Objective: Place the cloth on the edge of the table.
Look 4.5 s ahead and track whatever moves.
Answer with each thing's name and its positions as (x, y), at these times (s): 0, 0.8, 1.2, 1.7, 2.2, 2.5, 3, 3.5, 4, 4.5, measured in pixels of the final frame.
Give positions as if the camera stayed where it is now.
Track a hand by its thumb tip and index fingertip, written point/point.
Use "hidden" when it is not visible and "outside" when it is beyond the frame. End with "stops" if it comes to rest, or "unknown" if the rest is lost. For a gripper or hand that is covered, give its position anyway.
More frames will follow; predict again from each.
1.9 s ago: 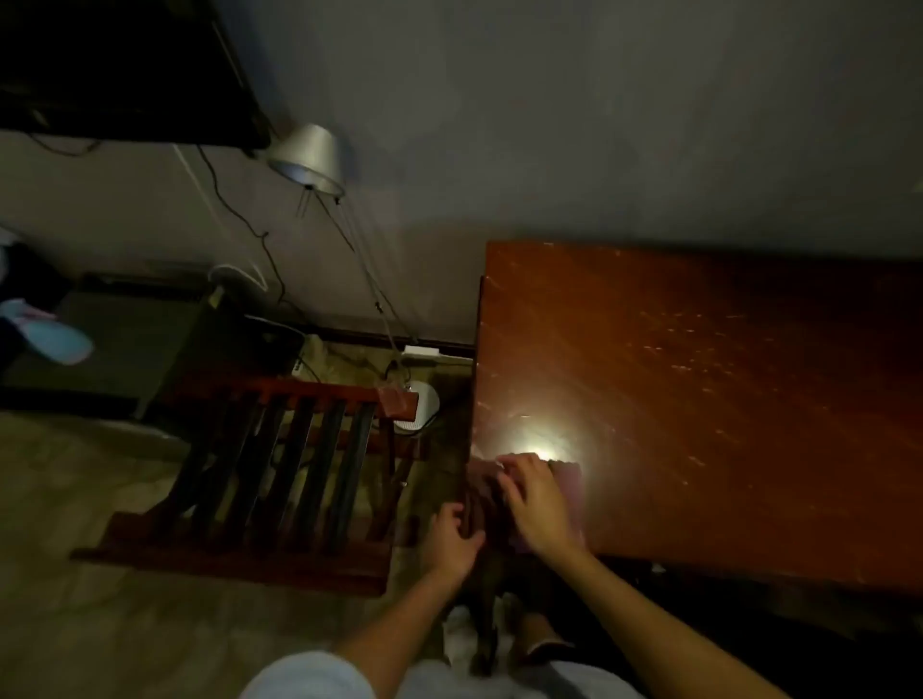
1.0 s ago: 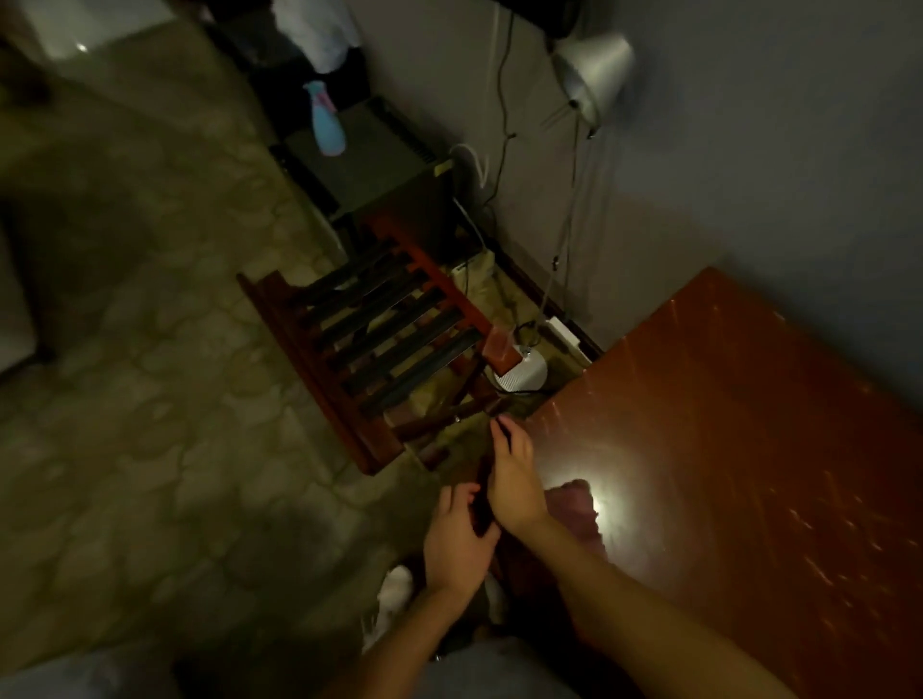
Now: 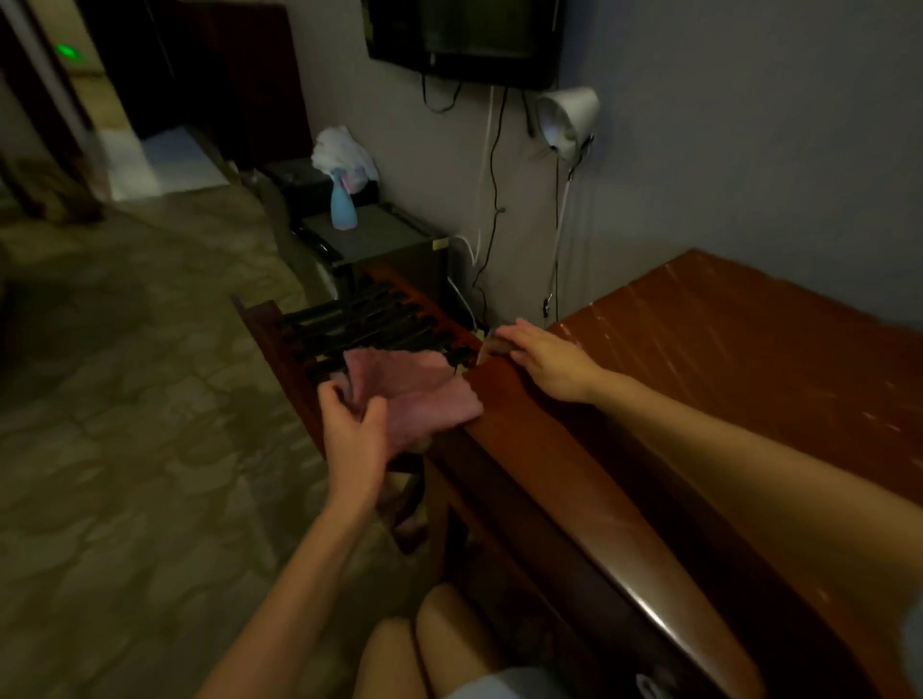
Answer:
pink cloth: (411, 395) (353, 467) (378, 440) (379, 395) (418, 380) (440, 392) (459, 391) (470, 383) (475, 377) (426, 372)
small dark sandpaper piece: (495, 346) (416, 422) (506, 370) (477, 359) (508, 381) (492, 360) (520, 344) (555, 330) (534, 344) (460, 406)
left hand: (376, 399)/(366, 383) (330, 430)/(321, 421) (345, 423)/(331, 397) (342, 396)/(342, 360) (382, 387)/(386, 363) (412, 395)/(407, 371) (438, 398)/(394, 344) (457, 398)/(401, 343) (510, 400)/(491, 355) (417, 384)/(424, 367)
right hand: (515, 351)/(499, 325) (424, 426)/(409, 385) (524, 380)/(506, 345) (494, 365)/(478, 333) (537, 390)/(511, 351) (515, 367)/(493, 332) (540, 352)/(526, 319) (564, 338)/(561, 306) (543, 350)/(535, 320) (464, 435)/(432, 411)

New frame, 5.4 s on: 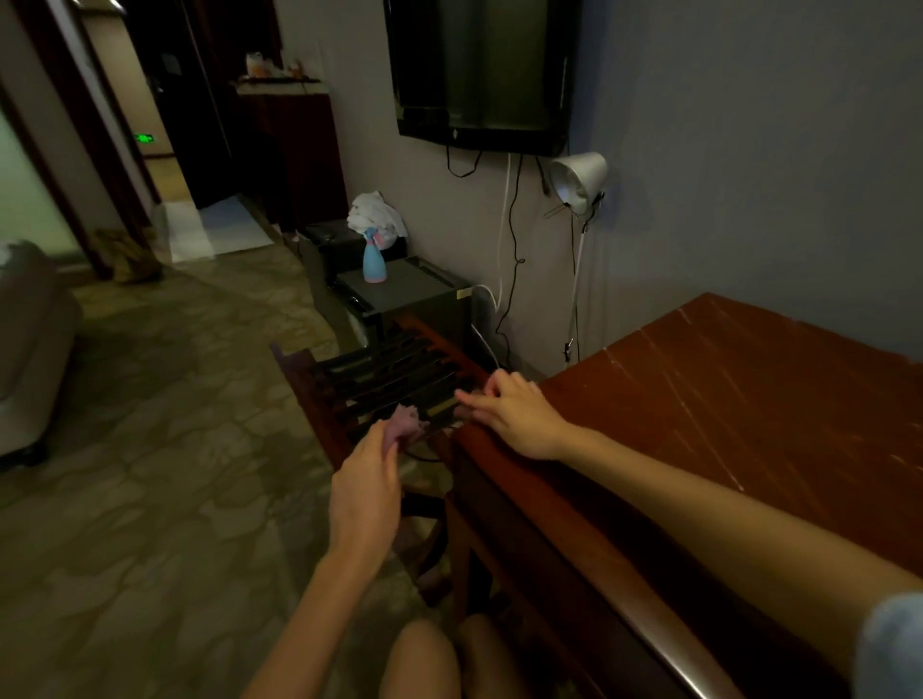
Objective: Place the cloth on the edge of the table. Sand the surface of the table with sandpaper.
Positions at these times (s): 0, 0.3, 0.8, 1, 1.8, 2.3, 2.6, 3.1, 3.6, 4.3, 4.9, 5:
pink cloth: (401, 427) (445, 410) (449, 399) (502, 407) (464, 451) stops
small dark sandpaper piece: (466, 409) (550, 427) (540, 383) (567, 425) (584, 404) (591, 348) (630, 355) (614, 359) (642, 344) (687, 321) (701, 311) (687, 301)
left hand: (391, 445)/(403, 424) (435, 423)/(454, 408) (452, 417)/(458, 391) (519, 417)/(524, 382) (565, 344)/(559, 347) (574, 349)/(561, 353) (574, 350)/(560, 353) (575, 349)/(565, 346) (607, 336)/(598, 334) (638, 334)/(636, 332) stops
right hand: (474, 406)/(453, 383) (553, 431)/(543, 406) (545, 383)/(546, 379) (575, 428)/(571, 414) (590, 402)/(588, 396) (596, 342)/(597, 338) (635, 356)/(634, 354) (619, 362)/(618, 358) (648, 344)/(647, 343) (693, 322)/(694, 323) (706, 314)/(708, 315) (692, 301)/(698, 303)

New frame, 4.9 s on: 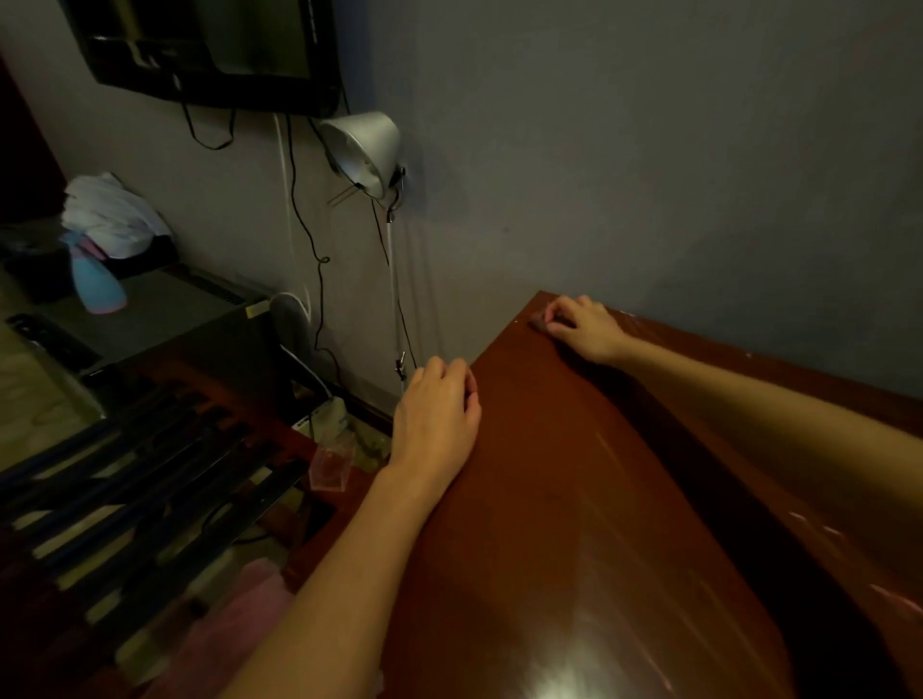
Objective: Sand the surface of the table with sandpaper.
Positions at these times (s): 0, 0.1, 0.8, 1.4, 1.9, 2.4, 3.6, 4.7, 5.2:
small dark sandpaper piece: (539, 320) (522, 306) (537, 296) (569, 295) (502, 352) (500, 308) (585, 310) (479, 360) (485, 343)
left hand: (475, 383)/(474, 379) (476, 382)/(475, 378) (478, 383)/(478, 378) (475, 382)/(474, 379) (476, 384)/(474, 381) (476, 384)/(475, 381) (475, 382)/(477, 378) (476, 384)/(473, 379) (328, 476)/(324, 454)
right hand: (546, 323)/(548, 323) (528, 307)/(534, 307) (543, 293)/(552, 294) (576, 295)/(583, 296) (515, 353)/(512, 350) (503, 304)/(513, 305) (591, 313)/(595, 312) (479, 367)/(484, 359) (487, 343)/(498, 338)

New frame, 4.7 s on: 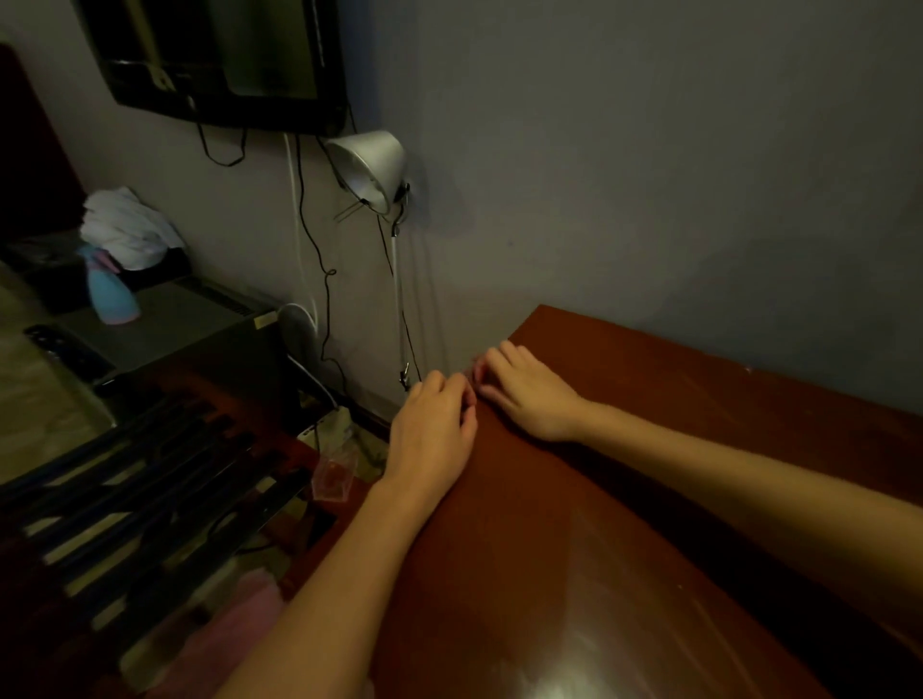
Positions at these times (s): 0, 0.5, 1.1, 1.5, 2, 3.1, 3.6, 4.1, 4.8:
pink cloth: (224, 634) (224, 634) (297, 630) (255, 639) outside outside (301, 608) (295, 605) (291, 611)
small dark sandpaper piece: (477, 373) (484, 357) (486, 383) (358, 609) outside (244, 676) (409, 684) outside (470, 671)
left hand: (473, 398)/(471, 393) (324, 489)/(321, 467) outside/(237, 645) outside/(192, 678) outside outside outside/(246, 633) stops
right hand: (477, 381)/(483, 373) (486, 357)/(497, 352) (491, 381)/(498, 374) (377, 612)/(370, 595) outside (240, 692)/(249, 645) (423, 685)/(431, 653) outside (471, 678)/(477, 646)

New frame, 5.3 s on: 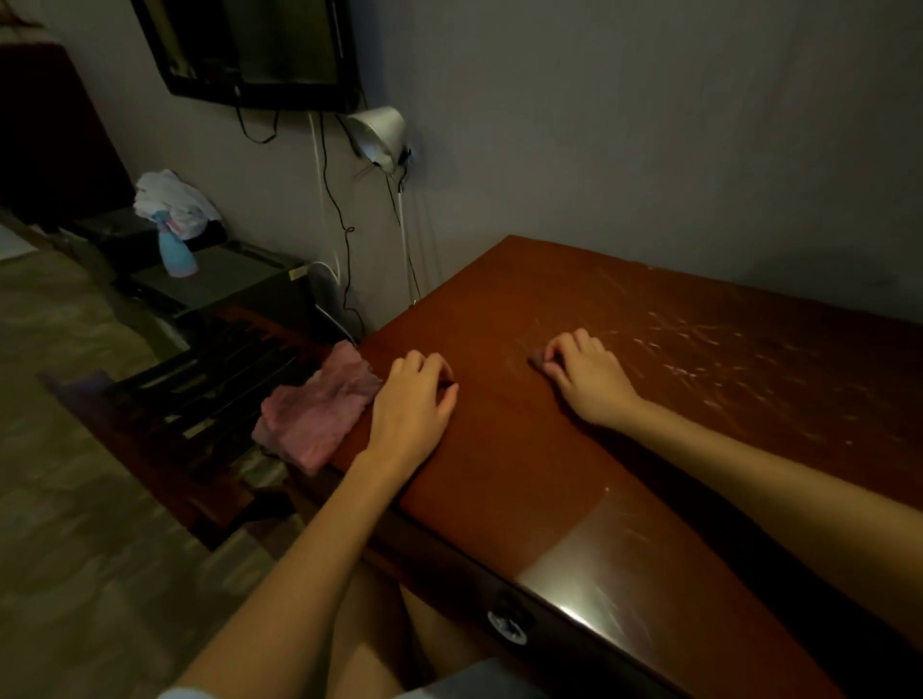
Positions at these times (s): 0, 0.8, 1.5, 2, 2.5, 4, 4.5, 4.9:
small dark sandpaper piece: (538, 357) (503, 314) (498, 315) (574, 288) (603, 286) (586, 248) (652, 266) (556, 287)
left hand: (453, 380)/(448, 372) (451, 384)/(446, 376) (453, 375)/(450, 371) (515, 307)/(511, 306) stops
right hand: (544, 358)/(547, 354) (504, 313)/(513, 308) (498, 313)/(503, 312) (581, 288)/(583, 289) (608, 286)/(611, 286) (586, 245)/(599, 247) (650, 268)/(658, 269) (561, 292)/(564, 291)

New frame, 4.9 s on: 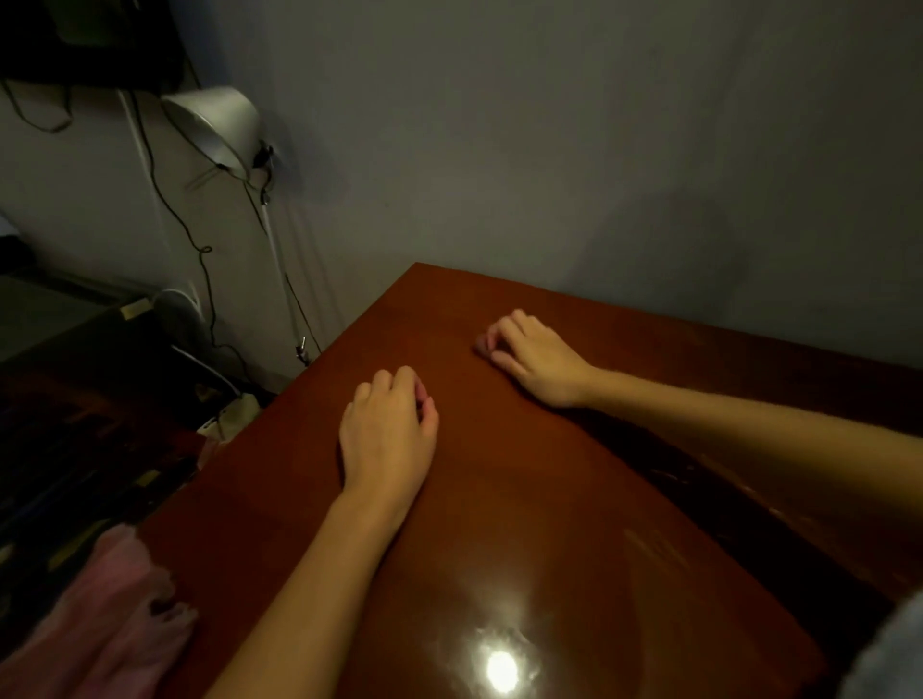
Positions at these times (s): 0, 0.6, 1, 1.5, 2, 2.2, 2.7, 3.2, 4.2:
small dark sandpaper piece: (483, 344) (494, 331) (591, 321) (574, 355) (480, 358) (569, 319) (394, 327) (423, 274) (512, 325)
right hand: (490, 351)/(494, 347) (499, 338)/(502, 334) (594, 325)/(599, 326) (584, 360)/(583, 359) (490, 364)/(490, 360) (571, 321)/(574, 319) (404, 329)/(406, 324) (420, 271)/(429, 277) (514, 329)/(517, 331)

